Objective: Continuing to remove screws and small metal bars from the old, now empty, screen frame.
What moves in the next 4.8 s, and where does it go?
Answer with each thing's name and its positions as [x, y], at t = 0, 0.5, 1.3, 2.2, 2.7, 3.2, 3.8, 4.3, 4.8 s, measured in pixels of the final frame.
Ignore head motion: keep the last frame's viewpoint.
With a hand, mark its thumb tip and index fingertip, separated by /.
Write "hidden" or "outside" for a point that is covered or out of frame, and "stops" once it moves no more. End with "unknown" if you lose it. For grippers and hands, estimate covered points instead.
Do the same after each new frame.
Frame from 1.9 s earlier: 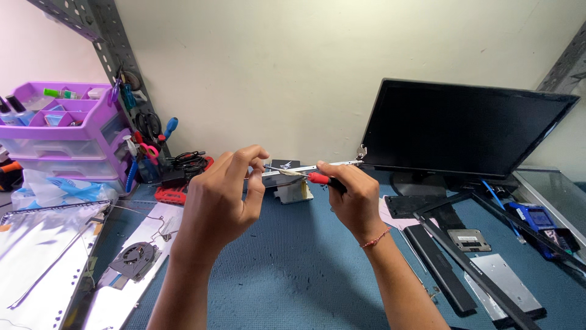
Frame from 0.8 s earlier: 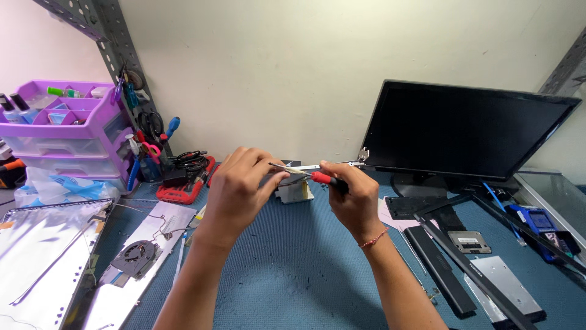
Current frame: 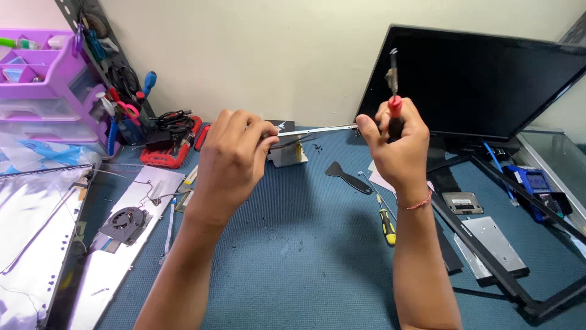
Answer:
red and black screwdriver: [395, 105] [390, 119] [383, 126] [397, 123] [397, 126] stops
laptop screen panel with metal hinge bar: [295, 137] [298, 137] [292, 137] [283, 138] [283, 139] [285, 140] [285, 139] [287, 138] [290, 136]
left hand: [274, 135]/[272, 134] [275, 137]/[273, 135] [275, 142]/[264, 133] [246, 147]/[220, 122] [247, 149]/[222, 124] [247, 151]/[222, 126] [247, 149]/[222, 130] [246, 145]/[222, 128] [249, 137]/[252, 133]
right hand: [359, 117]/[378, 132] [351, 130]/[378, 146] [355, 127]/[380, 147] [361, 120]/[387, 141] [362, 121]/[387, 143] [363, 122]/[389, 143] stops

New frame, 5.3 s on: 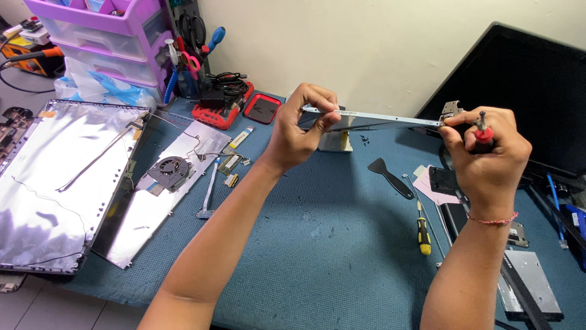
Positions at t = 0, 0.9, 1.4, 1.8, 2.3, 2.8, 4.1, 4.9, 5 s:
red and black screwdriver: [483, 136] [479, 139] [490, 139] [413, 146] [404, 114] [402, 117] [405, 130] [388, 131] [384, 137]
laptop screen panel with metal hinge bar: [362, 120] [363, 121] [362, 119] [360, 120] [341, 123] [340, 123] [339, 128] stops
left hand: [337, 113]/[329, 112] [338, 112]/[328, 112] [335, 109]/[324, 110] [335, 110]/[327, 110] [348, 119]/[336, 119] [350, 119]/[338, 118] [346, 126]/[344, 125] [359, 128]/[344, 127] [353, 127]/[345, 126]
right hand: [446, 125]/[467, 152] [444, 130]/[470, 155] [467, 151]/[470, 155] [427, 164]/[442, 148] [416, 119]/[435, 102] [412, 123]/[425, 104] [458, 145]/[474, 112] [420, 139]/[450, 143] [408, 126]/[467, 172]

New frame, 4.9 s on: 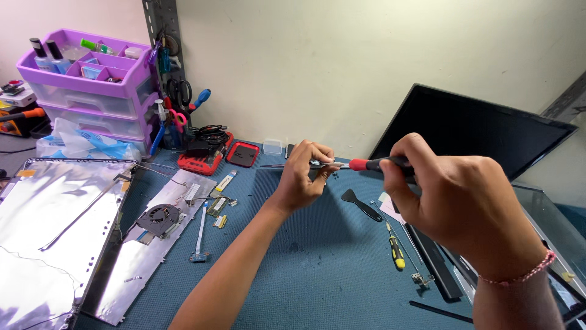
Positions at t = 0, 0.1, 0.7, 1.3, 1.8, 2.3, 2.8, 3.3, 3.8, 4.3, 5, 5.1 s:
red and black screwdriver: [364, 165] [362, 169] [360, 166] [355, 165] [355, 166] [357, 165] [356, 158] [359, 149] [355, 145] [347, 140] stops
laptop screen panel with metal hinge bar: [320, 167] [320, 168] [318, 168] [319, 168] [321, 168] [319, 168] [322, 168] [330, 164] [331, 160] stops
left hand: [337, 166]/[326, 165] [333, 165]/[327, 164] [333, 164]/[322, 162] [334, 165]/[326, 165] [336, 166]/[328, 165] [332, 164]/[325, 163] [336, 164]/[323, 163] [332, 160]/[321, 159] [324, 156]/[314, 155] stops
right hand: [387, 168]/[406, 170] [377, 160]/[421, 188] [387, 170]/[399, 158] [369, 150]/[412, 178] [366, 166]/[412, 171] [373, 169]/[405, 163] [357, 162]/[382, 145] [372, 146]/[397, 138] [370, 149]/[379, 135] [359, 141]/[374, 127] [350, 129]/[392, 132] [352, 127]/[392, 133]

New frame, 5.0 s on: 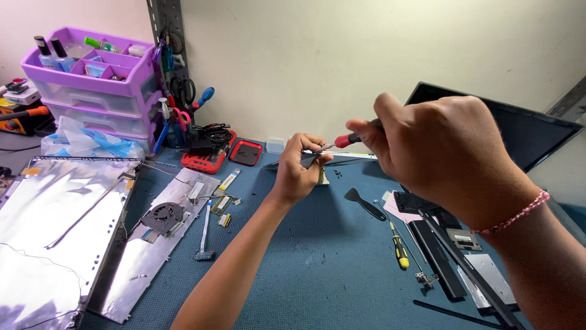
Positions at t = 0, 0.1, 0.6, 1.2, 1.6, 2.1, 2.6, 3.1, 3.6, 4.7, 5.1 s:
red and black screwdriver: [349, 139] [351, 140] [348, 139] [341, 139] [343, 135] [349, 130] [340, 135] [335, 137] [338, 139] [338, 132] [378, 73]
right hand: [356, 126]/[398, 129] [358, 124]/[398, 130] [362, 142]/[385, 122] [350, 127]/[393, 139] [354, 117]/[391, 120] [346, 140]/[388, 123] [360, 127]/[374, 113] [354, 113]/[381, 132] [342, 109]/[377, 123] [347, 123]/[373, 119] [417, 73]/[437, 84]

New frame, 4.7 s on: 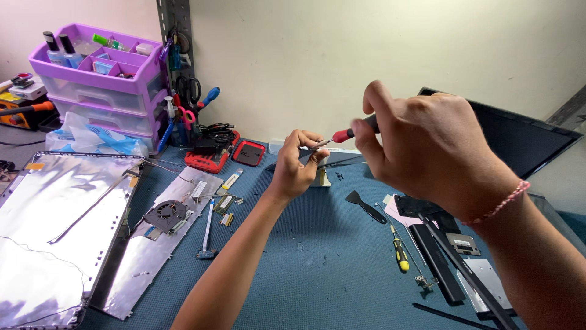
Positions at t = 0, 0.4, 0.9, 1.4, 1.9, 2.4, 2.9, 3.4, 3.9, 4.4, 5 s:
red and black screwdriver: [347, 134] [388, 77] [434, 119] [435, 168] [425, 188] [418, 190] [418, 187] [412, 187] [412, 187] [410, 187] [408, 185]
laptop screen panel with metal hinge bar: [334, 156] [337, 156] [343, 152] [348, 155] [350, 159] [351, 159] [348, 160] stops
left hand: [326, 151]/[315, 149] [331, 153]/[320, 152] [330, 149]/[320, 147] [331, 151]/[324, 145] [332, 152]/[330, 144] [341, 159]/[358, 151] [424, 199]/[430, 198] [428, 197]/[421, 200] [423, 203]/[417, 203] [429, 210]/[422, 209] [423, 192]/[413, 205]
right hand: [356, 125]/[381, 122] [427, 78]/[446, 89] [466, 142]/[428, 154] [404, 169]/[418, 149] [399, 161]/[401, 154] [400, 160]/[401, 155] [402, 160]/[404, 155] [399, 161]/[400, 156] stops

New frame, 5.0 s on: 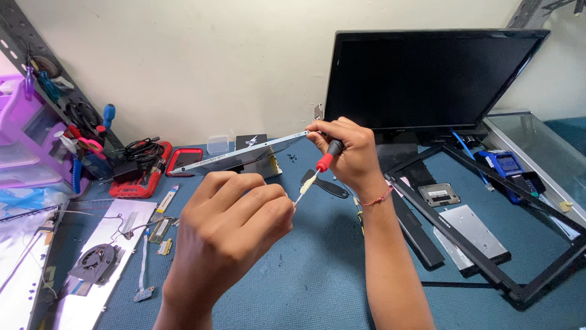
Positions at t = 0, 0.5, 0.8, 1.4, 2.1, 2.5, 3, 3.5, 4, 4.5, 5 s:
red and black screwdriver: [324, 162] [321, 163] [322, 163] [319, 165] [317, 168] [355, 126] [393, 118] [352, 129] [351, 129] [349, 130] [358, 126]
laptop screen panel with metal hinge bar: [240, 156] [239, 157] [240, 156] [241, 157] [236, 161] [236, 160] [236, 163] [236, 164] [235, 165] [235, 165] [230, 162]
left hand: [286, 192]/[278, 211] [280, 196]/[270, 210] [285, 202]/[274, 212] [295, 206]/[281, 198] [293, 144]/[299, 139] [287, 143]/[298, 139] [288, 142]/[300, 143] [274, 157]/[298, 140] [279, 152]/[298, 141] [278, 153]/[299, 140] [299, 152]/[298, 139]
right hand: [307, 137]/[306, 131] [308, 135]/[307, 132] [308, 135]/[308, 131] [310, 133]/[309, 131] [309, 136]/[307, 132] [374, 135]/[374, 113] [426, 115]/[421, 97] [360, 135]/[365, 114] [358, 136]/[364, 114] [359, 133]/[363, 112] [379, 126]/[381, 106]

